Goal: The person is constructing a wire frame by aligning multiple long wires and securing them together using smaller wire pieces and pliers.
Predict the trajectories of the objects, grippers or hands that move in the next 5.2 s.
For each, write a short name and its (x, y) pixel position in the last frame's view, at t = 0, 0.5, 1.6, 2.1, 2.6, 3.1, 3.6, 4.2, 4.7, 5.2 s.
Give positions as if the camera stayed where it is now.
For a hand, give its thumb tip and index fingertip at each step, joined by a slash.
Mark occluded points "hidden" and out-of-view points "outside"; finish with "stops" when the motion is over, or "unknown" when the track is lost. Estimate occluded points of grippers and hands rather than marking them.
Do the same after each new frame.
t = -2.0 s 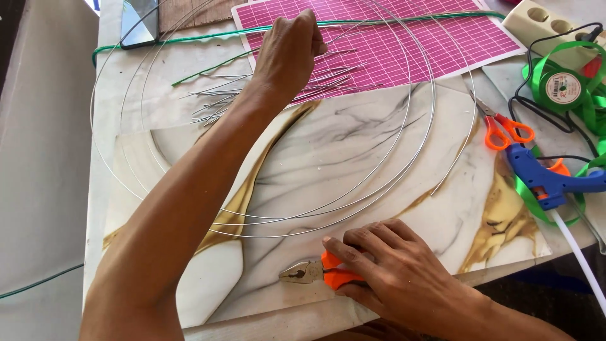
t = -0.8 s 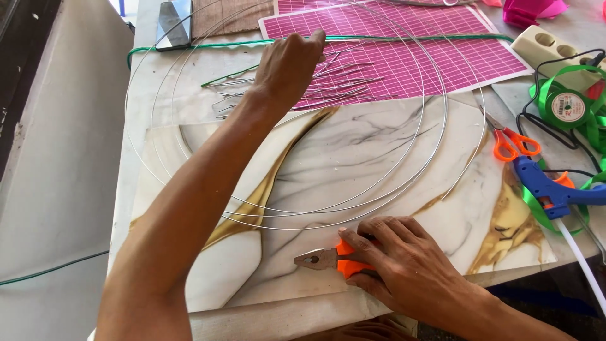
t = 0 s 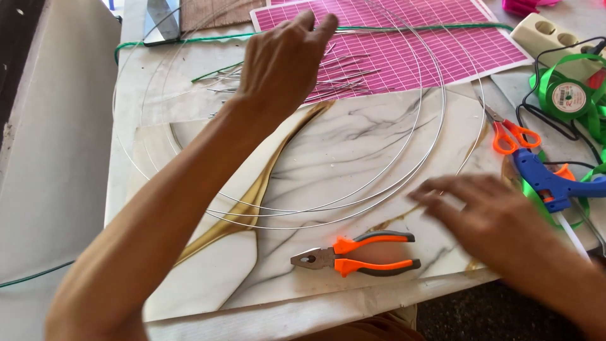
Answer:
coil of long silver wire: (286, 104) (286, 104) (280, 115) (283, 123) (277, 123) (287, 121) (278, 125) (284, 119) stops
short silver wire piece: (322, 40) (275, 155) (268, 220) (231, 277) (116, 278) (214, 213) (258, 191) (324, 149) (345, 151) (346, 146)
left hand: (304, 41)/(323, 28) (278, 159)/(275, 152) (271, 214)/(264, 228) (237, 260)/(235, 269) (194, 233)/(192, 254) (238, 208)/(227, 206) (334, 158)/(304, 158) (244, 178)/(251, 186) (257, 193)/(257, 201) (245, 185)/(252, 192)
right hand: (442, 216)/(407, 193) (482, 162)/(458, 149) (357, 147)/(388, 127) (365, 114)/(383, 93) (374, 111)/(385, 100) (397, 133)/(388, 133) (351, 176)/(336, 164) (392, 118)/(384, 114) (418, 104)/(412, 103) (404, 113)/(410, 116)

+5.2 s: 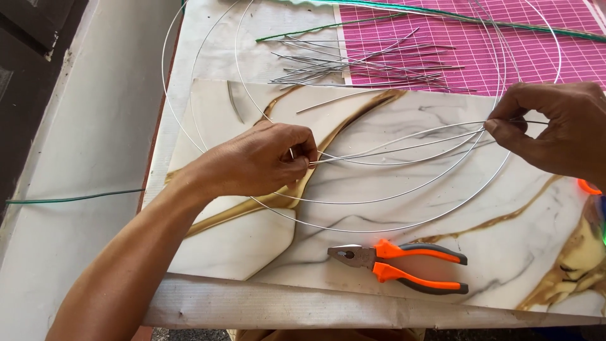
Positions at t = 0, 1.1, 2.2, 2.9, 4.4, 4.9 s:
coil of long silver wire: (350, 99) (345, 86) (346, 93) (351, 96) stops
short silver wire piece: (417, 144) (287, 92) (319, 149) (316, 156) (332, 129) (334, 134)
left hand: (301, 162)/(306, 171) (271, 103)/(275, 100) (303, 159)/(309, 152) (306, 164)/(303, 163) (368, 117)/(363, 129) (367, 128)/(365, 138)
right hand: (488, 121)/(495, 126) (401, 101)/(399, 102) (380, 131)/(381, 140) (385, 153)/(382, 155) (400, 130)/(395, 136) (387, 139)/(381, 133)

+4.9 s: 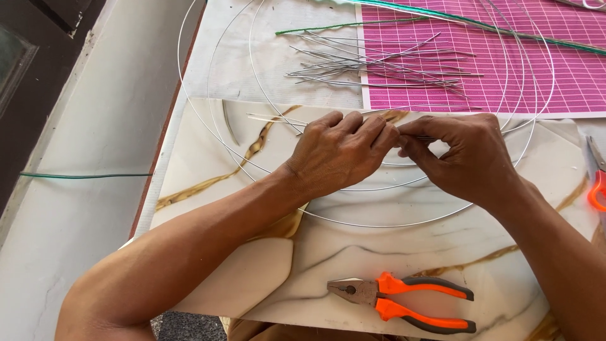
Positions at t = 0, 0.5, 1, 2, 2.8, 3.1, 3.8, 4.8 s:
orange-handled pliers: (398, 299) (398, 299) (398, 299) (398, 299) (398, 299) (398, 299) (509, 251) (481, 193)
short silver wire piece: (346, 130) (343, 130) (333, 126) (333, 137) (335, 140) (328, 133) (326, 134) (345, 137)
left hand: (380, 125)/(376, 136) (383, 125)/(384, 135) (372, 120)/(376, 124) (347, 139)/(396, 114) (352, 140)/(376, 146) (373, 121)/(381, 130) (371, 115)/(402, 110) (363, 123)/(382, 139)
right hand: (399, 139)/(393, 133) (404, 139)/(404, 133) (438, 131)/(424, 120) (443, 125)/(427, 125) (444, 143)/(423, 129) (422, 298)/(439, 210) (485, 297)/(461, 267) (472, 238)/(449, 225)

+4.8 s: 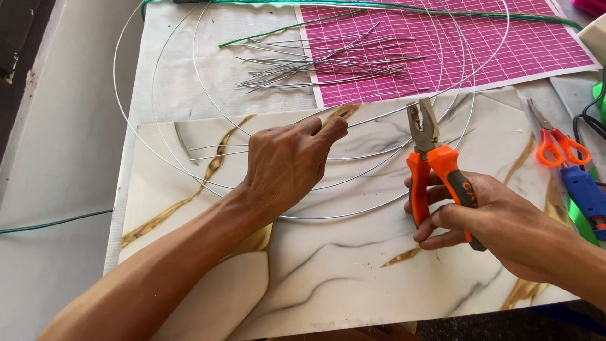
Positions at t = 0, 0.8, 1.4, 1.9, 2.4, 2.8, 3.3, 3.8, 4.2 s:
orange-handled pliers: (436, 170) (434, 159) (431, 160) (431, 162) (433, 160) (439, 162) (456, 196) (414, 258) (414, 258)
short silver wire piece: (298, 139) (299, 145) (296, 149) (291, 159) (291, 164) (291, 163) (277, 133) (278, 121) (304, 154)
short silver wire piece: hidden hidden hidden hidden hidden hidden (277, 136) (277, 124) (313, 156)
left hand: (313, 123)/(333, 135) (307, 131)/(333, 146) (300, 145)/(333, 149) (304, 148)/(334, 155) (316, 146)/(336, 154) (314, 146)/(334, 159) (321, 118)/(317, 124) (326, 112)/(318, 114) (365, 152)/(349, 159)
right hand: (434, 215)/(413, 206) (422, 193)/(415, 191) (421, 189)/(412, 189) (428, 193)/(410, 184) (426, 192)/(410, 178) (427, 184)/(433, 188) (453, 221)/(434, 206) (432, 277)/(414, 200) (389, 174)/(383, 161)

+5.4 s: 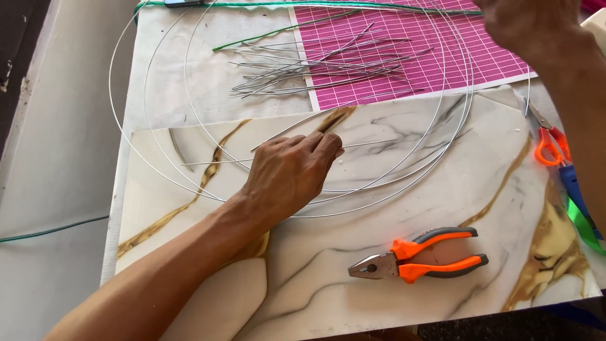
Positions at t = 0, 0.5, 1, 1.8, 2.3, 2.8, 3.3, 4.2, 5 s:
coil of long silver wire: (298, 95) (304, 94) (295, 100) (255, 129) (262, 144) (295, 127) (323, 113) (321, 102) (334, 92)
short silver wire piece: (289, 153) (293, 155) (301, 163) (301, 139) (313, 153) (313, 162) (340, 189) (350, 185) (346, 177)
left hand: (334, 146)/(328, 154) (337, 148)/(326, 158) (351, 169)/(335, 164) (333, 138)/(336, 117) (343, 153)/(328, 160) (356, 162)/(336, 167) (370, 194)/(345, 205) (353, 193)/(341, 206) (347, 177)/(361, 167)

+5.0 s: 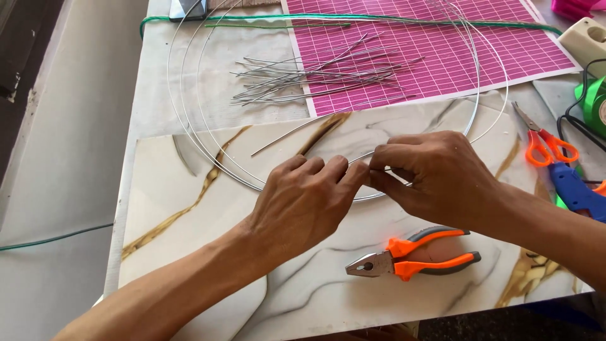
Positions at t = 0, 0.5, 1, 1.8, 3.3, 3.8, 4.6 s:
coil of long silver wire: (329, 97) (327, 99) (328, 99) (356, 83) (361, 85) (362, 78) (361, 75)
short silver wire piece: (341, 175) (331, 171) (337, 165) (333, 145) (333, 145) (331, 140) (336, 149)
left hand: (342, 175)/(355, 165) (334, 176)/(346, 180) (315, 176)/(330, 185) (310, 173)/(320, 183) (301, 119)/(288, 125) (297, 127)/(289, 131) (324, 150)/(325, 158)
right hand: (363, 171)/(385, 179) (380, 172)/(395, 164) (433, 122)/(445, 111) (458, 106)/(459, 98) (425, 156)/(424, 147) (425, 129)/(421, 141) (390, 139)/(382, 127)

